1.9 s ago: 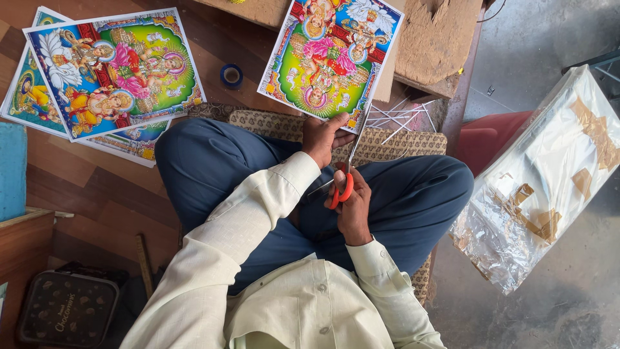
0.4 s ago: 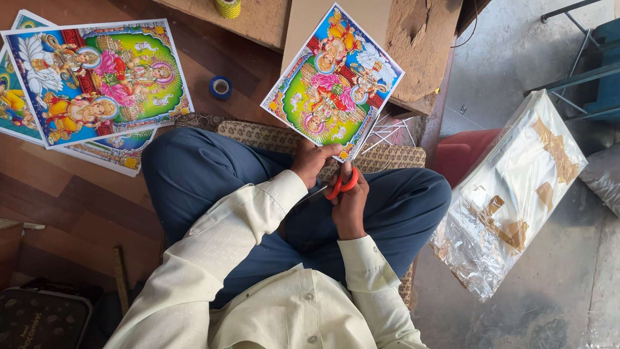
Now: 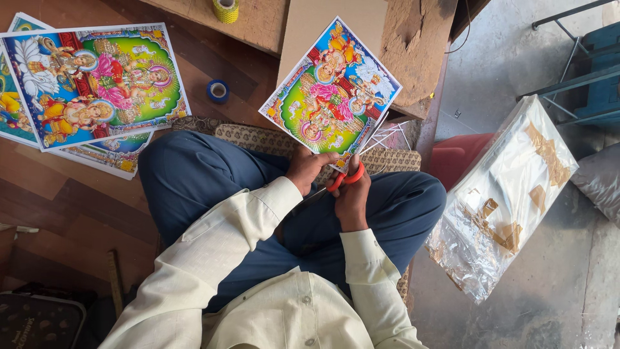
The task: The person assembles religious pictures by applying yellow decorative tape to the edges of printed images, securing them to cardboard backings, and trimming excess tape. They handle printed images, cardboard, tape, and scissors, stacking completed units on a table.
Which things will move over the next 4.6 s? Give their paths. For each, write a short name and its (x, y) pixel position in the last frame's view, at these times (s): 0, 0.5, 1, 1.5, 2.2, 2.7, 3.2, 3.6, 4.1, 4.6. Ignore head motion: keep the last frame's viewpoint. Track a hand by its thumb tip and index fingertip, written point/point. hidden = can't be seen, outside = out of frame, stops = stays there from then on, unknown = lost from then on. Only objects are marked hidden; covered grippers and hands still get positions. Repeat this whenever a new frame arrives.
colorful deity print with green arch: (330, 94) (331, 95) (329, 100) (327, 108) (312, 104) (310, 74) (329, 56) (345, 79) stops
orange-handled scissors: (353, 163) (354, 158) (357, 158) (363, 156) (358, 157) (307, 218) (301, 221) stops
left hand: (335, 156)/(333, 138) (334, 156)/(335, 141) (332, 159)/(334, 147) (329, 166)/(330, 152) (310, 160)/(310, 153) (298, 124)/(288, 113) (276, 77)/(278, 58) (279, 54)/(266, 41) (239, 38)/(213, 15) (115, 116)/(58, 126)
right hand: (359, 157)/(342, 162) (361, 154)/(345, 159) (364, 150)/(350, 156) (370, 143)/(357, 149) (367, 145)/(354, 153) (306, 230)/(312, 214) (344, 178)/(348, 159) (385, 93)/(402, 84) (395, 101)/(401, 97) (397, 100)/(405, 89)

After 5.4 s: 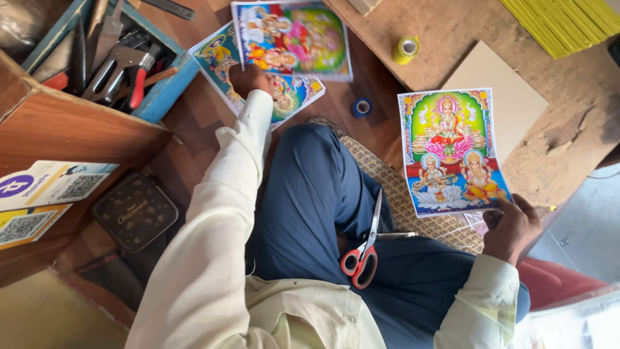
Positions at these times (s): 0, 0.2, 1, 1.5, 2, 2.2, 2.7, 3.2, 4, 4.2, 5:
colorful deity print with green arch: (451, 151) (469, 146) (470, 145) (467, 145) (479, 135) (476, 126) (471, 124) (468, 118) (461, 118) stops
colorful deity print with green arch: (293, 41) (309, 36) (361, 58) stops
left hand: (251, 61)/(249, 56) (317, 60)/(311, 54) (294, 122)/(276, 89) (295, 116)/(277, 87) (278, 101)/(273, 91) (290, 92)/(280, 73) (398, 148)/(422, 125) (394, 136)/(418, 116) (394, 146)/(414, 116) stops
right hand: (505, 200)/(515, 195) (514, 205)/(525, 198) (513, 203)/(524, 197) (508, 203)/(514, 193) (497, 201)/(499, 195) (477, 192)/(483, 186) (474, 192)/(477, 182) (466, 182)/(475, 179) (442, 185)/(459, 180) (441, 189)/(455, 182) (437, 184)/(458, 174)

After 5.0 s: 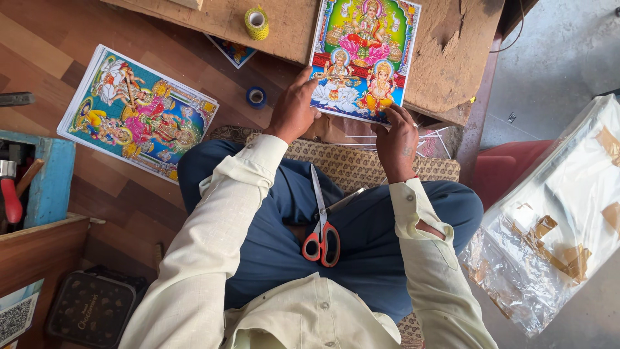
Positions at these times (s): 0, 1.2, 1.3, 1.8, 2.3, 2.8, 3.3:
colorful deity print with green arch: (363, 58) (359, 59) (359, 59) (359, 54) (333, 37) stops
taped pack of clear plastic sheets: (550, 215) (550, 215) (550, 215) (550, 215) (550, 215) (550, 215) (559, 257)
left hand: (316, 112)/(316, 78) (312, 112)/(305, 99) (312, 111)/(306, 102) (310, 106)/(306, 100) (261, 87)/(248, 59) (226, 70)/(224, 60) (237, 71)/(234, 61)
right hand: (374, 127)/(386, 109) (381, 129)/(399, 118) (383, 127)/(396, 118) (383, 123)/(393, 114) (454, 235)/(466, 236) (478, 298)/(474, 299) (502, 320)/(511, 300)

